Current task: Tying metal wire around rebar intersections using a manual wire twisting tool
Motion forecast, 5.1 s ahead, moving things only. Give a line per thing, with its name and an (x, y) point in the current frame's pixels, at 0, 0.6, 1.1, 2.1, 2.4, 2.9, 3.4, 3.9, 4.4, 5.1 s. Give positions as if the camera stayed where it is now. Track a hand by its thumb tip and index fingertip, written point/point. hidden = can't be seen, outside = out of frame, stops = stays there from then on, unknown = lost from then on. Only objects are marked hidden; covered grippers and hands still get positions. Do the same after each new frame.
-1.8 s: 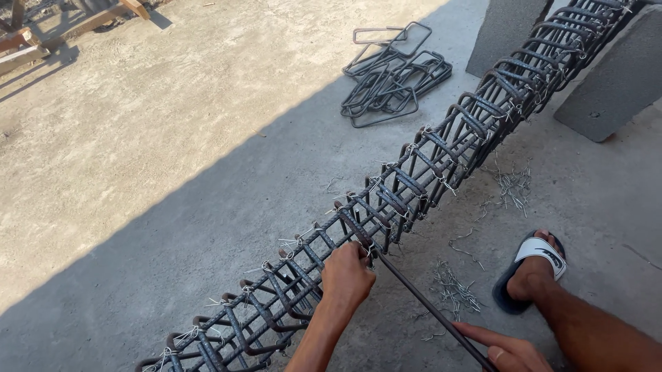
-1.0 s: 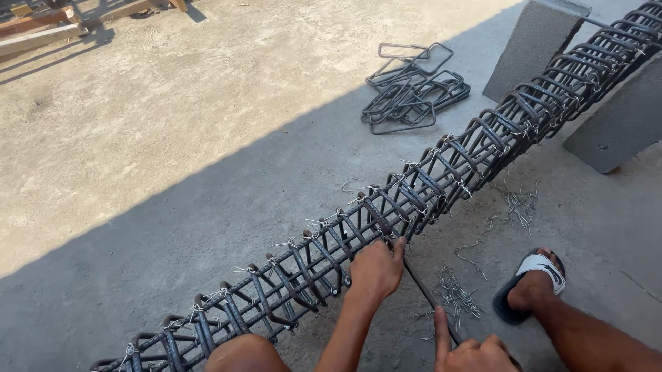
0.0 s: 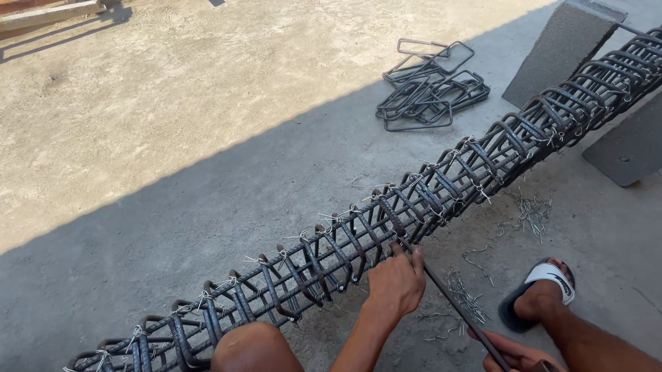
T-handled metal wire twisting tool: (460, 312) (456, 308) (444, 302) (439, 308) (448, 309) (455, 323) (404, 337) stops
short piece of tie wire: (403, 245) (390, 243) (391, 246) (393, 243) (392, 249) (396, 235) stops
short piece of tie wire: hidden hidden hidden hidden hidden hidden hidden hidden (447, 303) (410, 294)
left hand: (416, 251)/(387, 246) (435, 282)/(424, 293) (437, 263)/(395, 250) (430, 276)/(431, 287) (422, 282)/(387, 254) (386, 298)/(375, 301) (348, 250)/(309, 231) (349, 252)/(310, 230) (348, 251)/(311, 229) (418, 284)/(426, 309)
right hand: (533, 346)/(479, 336) (518, 311)/(511, 283) (500, 358)/(476, 324) (491, 366)/(464, 326) outside/(471, 316) outside/(477, 349) outside/(408, 370) (448, 312)/(450, 306) (443, 298)/(440, 298) (397, 328)/(390, 325)

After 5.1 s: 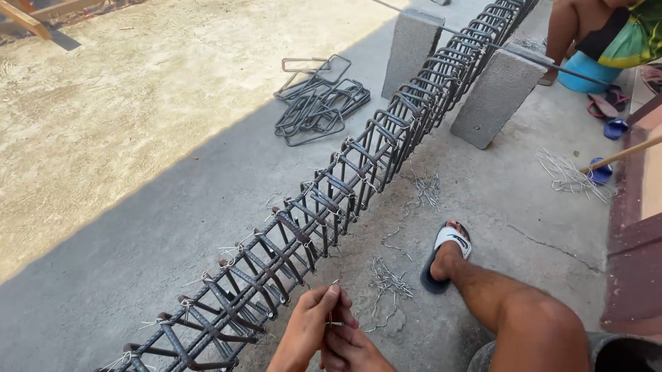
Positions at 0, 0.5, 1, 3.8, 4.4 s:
short piece of tie wire: (332, 300) (336, 301) (322, 310) hidden (311, 313)
left hand: (332, 289)/(345, 309) (329, 287)/(352, 291) (310, 284)/(323, 313) unknown
right hand: (332, 336)/(325, 336) (343, 338)/(334, 338) (334, 353)/(330, 361) unknown

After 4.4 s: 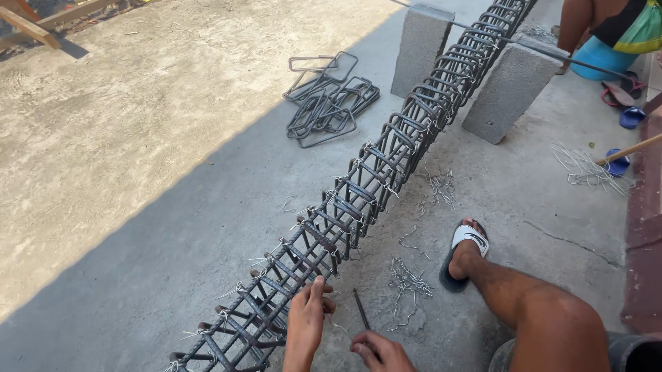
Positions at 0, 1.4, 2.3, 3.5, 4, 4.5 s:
short piece of tie wire: (336, 325) (326, 266) (328, 265) (329, 294) (324, 284) (328, 281)
left hand: (317, 279)/(333, 294) (304, 266)/(292, 283) (293, 285)/(289, 294) (331, 307)/(316, 304) (317, 286)/(327, 296) (320, 285)/(332, 297)
right hand: (359, 348)/(356, 349) (335, 274)/(329, 275) (331, 275)/(327, 273) (331, 285)/(334, 297) (333, 284)/(344, 293) (334, 284)/(337, 301)

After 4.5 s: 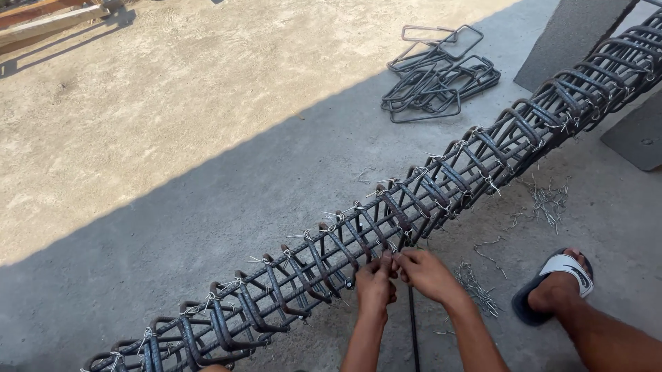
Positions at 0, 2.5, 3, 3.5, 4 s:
T-handled metal wire twisting tool: (413, 322) hidden hidden (430, 309) (457, 303)

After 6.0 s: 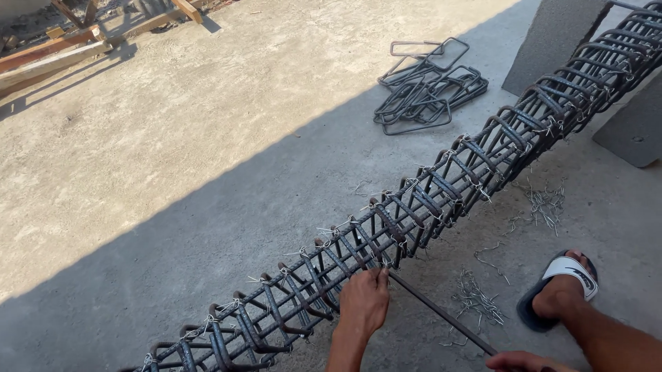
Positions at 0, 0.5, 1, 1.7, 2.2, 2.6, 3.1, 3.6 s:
T-handled metal wire twisting tool: hidden hidden (430, 326) (421, 326) (424, 331) (429, 336) (435, 340) (428, 329)
left hand: (384, 272)/(380, 293) (384, 274)/(378, 298) (392, 296)/(370, 268) (420, 279)/(384, 269) (405, 274)/(389, 272) (410, 278)/(386, 266) (418, 283)/(381, 271) (417, 285)/(384, 270)

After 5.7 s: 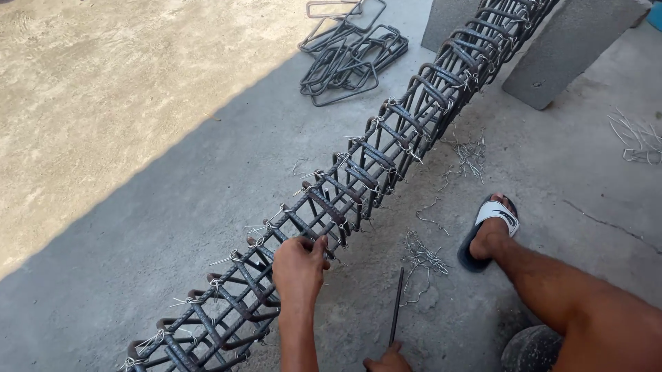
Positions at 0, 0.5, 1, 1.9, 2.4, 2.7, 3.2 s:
T-handled metal wire twisting tool: hidden (397, 326) (397, 326) (397, 326) (382, 306) (371, 292) (351, 266)
short piece of tie wire: hidden hidden (439, 272) (355, 325) hidden hidden hidden
left hand: (321, 236)/(321, 254) (322, 233)/(323, 251) (316, 249)/(328, 263) (353, 339)/(360, 341) outside (280, 264)/(249, 263) (280, 294)/(238, 249)

